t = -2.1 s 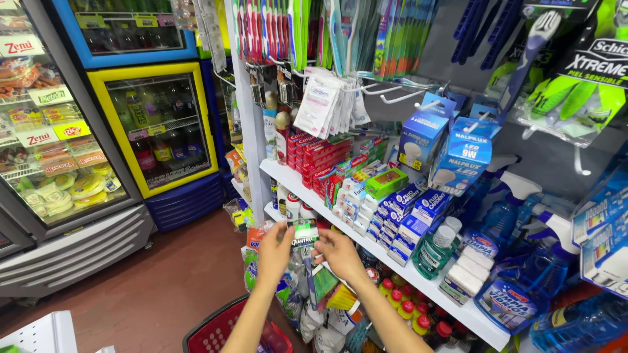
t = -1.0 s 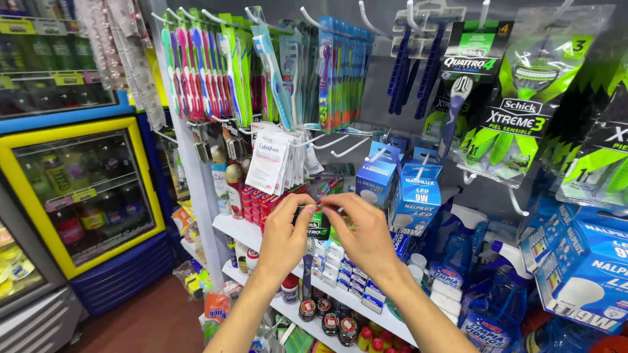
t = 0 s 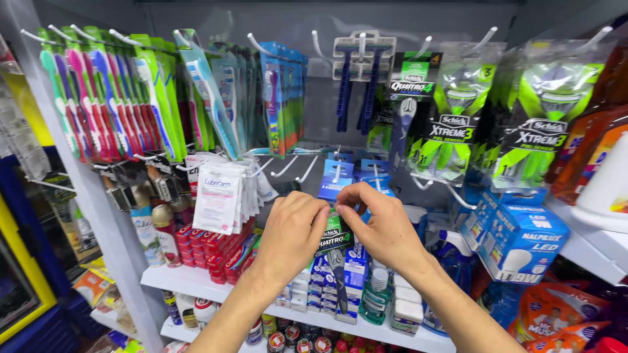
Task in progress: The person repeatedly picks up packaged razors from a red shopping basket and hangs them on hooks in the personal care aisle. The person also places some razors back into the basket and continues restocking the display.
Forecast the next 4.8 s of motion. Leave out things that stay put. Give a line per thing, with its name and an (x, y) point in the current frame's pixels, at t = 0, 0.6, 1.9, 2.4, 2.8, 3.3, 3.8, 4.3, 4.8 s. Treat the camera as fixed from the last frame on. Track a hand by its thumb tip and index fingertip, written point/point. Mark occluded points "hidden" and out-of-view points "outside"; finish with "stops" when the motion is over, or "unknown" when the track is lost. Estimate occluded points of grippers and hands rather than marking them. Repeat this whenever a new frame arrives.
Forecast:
green and black Schick Quattro razor pack: (337, 261) (394, 203) (411, 102) (407, 106) (414, 108) (401, 109) (423, 100) (423, 103) (418, 109)
left hand: (327, 209)/(328, 213) (382, 142)/(388, 138) (404, 85)/(414, 27) (395, 92)/(406, 44) (393, 97)/(399, 42) (403, 107)/(373, 79) (423, 99)/(400, 59) (427, 105)/(398, 66) (393, 79)/(387, 64)
right hand: (342, 207)/(337, 201) (420, 156)/(415, 144) (450, 49)/(441, 40) (436, 55)/(425, 49) (450, 68)/(447, 40) (430, 78)/(430, 59) (453, 72)/(448, 71) (464, 71)/(460, 70) (490, 55)/(484, 46)

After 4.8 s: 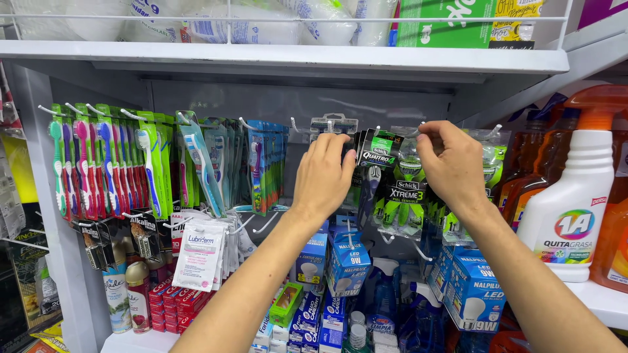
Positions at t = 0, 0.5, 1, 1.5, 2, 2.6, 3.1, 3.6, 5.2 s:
left hand: (352, 153)/(347, 140) (335, 155)/(332, 145) (274, 176)/(268, 164) (203, 174)/(195, 159) (124, 219)/(113, 191) (71, 248)/(59, 227) outside outside outside
right hand: (423, 137)/(418, 130) (395, 146)/(387, 138) (348, 163)/(341, 152) (249, 173)/(242, 159) (171, 191)/(161, 175) (126, 228)/(116, 211) (70, 278)/(57, 266) (42, 290)/(20, 292) outside

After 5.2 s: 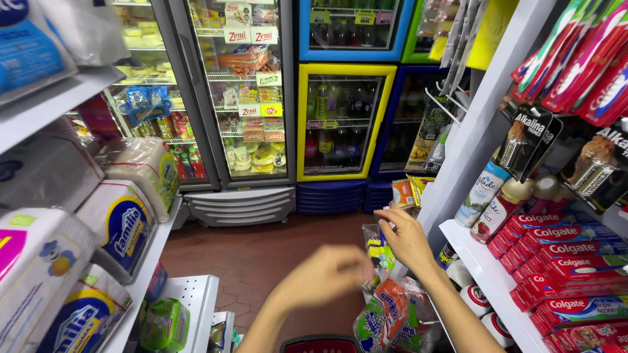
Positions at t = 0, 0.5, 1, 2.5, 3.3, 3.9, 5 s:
right hand: (382, 221)/(374, 214) (380, 232)/(372, 225) (373, 235)/(365, 230) (361, 314)/(356, 304) outside outside outside

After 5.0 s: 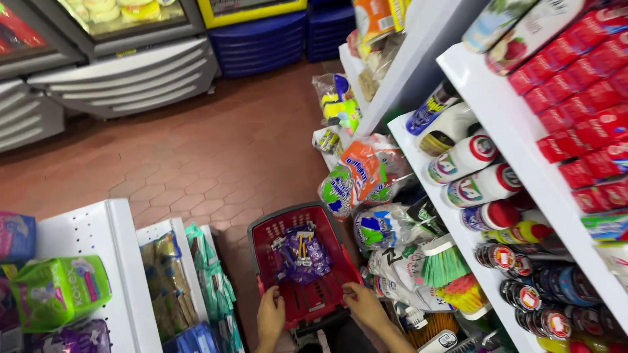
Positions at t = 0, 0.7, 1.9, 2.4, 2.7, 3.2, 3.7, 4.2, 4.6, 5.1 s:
twin pack of blue disposable razors: hidden hidden (310, 228) (310, 228) (310, 228) (310, 228) (310, 228) (310, 228) (299, 232) (290, 237)
left hand: (280, 298)/(278, 286) (279, 308)/(278, 297) (287, 297)/(285, 290) (289, 289)/(288, 284) (294, 287)/(295, 284) (300, 283)/(302, 283) (297, 283)/(300, 284) (298, 286)/(301, 287) stops
right hand: (344, 297)/(341, 287) (332, 279)/(331, 275) (320, 273)/(318, 272) (318, 269)/(318, 268) (314, 263)/(315, 260) (313, 265)/(311, 260) (304, 234)/(305, 231) (309, 244)/(307, 239) (297, 244)/(295, 237) (296, 239)/(292, 238)

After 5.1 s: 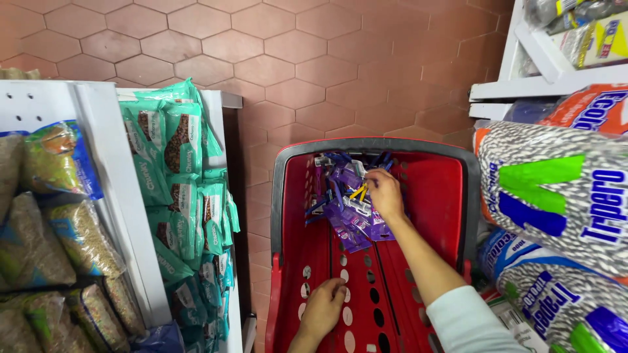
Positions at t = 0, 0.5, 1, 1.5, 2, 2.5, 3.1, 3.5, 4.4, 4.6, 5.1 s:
twin pack of blue disposable razors: (360, 172) (379, 204) (389, 258) outside outside outside hidden hidden hidden hidden hidden
left hand: (343, 287)/(345, 282) (340, 316)/(345, 309) outside/(335, 335) outside outside outside unknown
right hand: (370, 181)/(364, 176) (393, 212)/(401, 196) (407, 275)/(409, 259) outside/(417, 342) outside outside unknown

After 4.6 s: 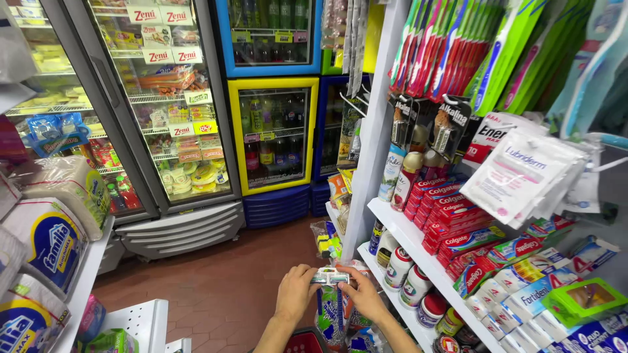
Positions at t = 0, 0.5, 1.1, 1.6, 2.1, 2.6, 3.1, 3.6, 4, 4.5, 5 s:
twin pack of blue disposable razors: (330, 290) (345, 287) (361, 266) (368, 244) (381, 216) (409, 200) (467, 204) (537, 197) outside outside outside
left hand: (319, 286)/(317, 271) (332, 282)/(331, 268) (349, 260)/(348, 251) (358, 236)/(355, 228) (369, 207)/(366, 198) (401, 188)/(402, 168) (453, 186)/(465, 176) (511, 178)/(532, 173) (610, 172)/outside outside outside
right hand: (339, 284)/(334, 268) (356, 279)/(350, 264) (375, 261)/(372, 246) (383, 241)/(383, 226) (404, 217)/(397, 201) (434, 193)/(431, 177) (501, 198)/(498, 181) (581, 203)/(573, 187) outside outside outside

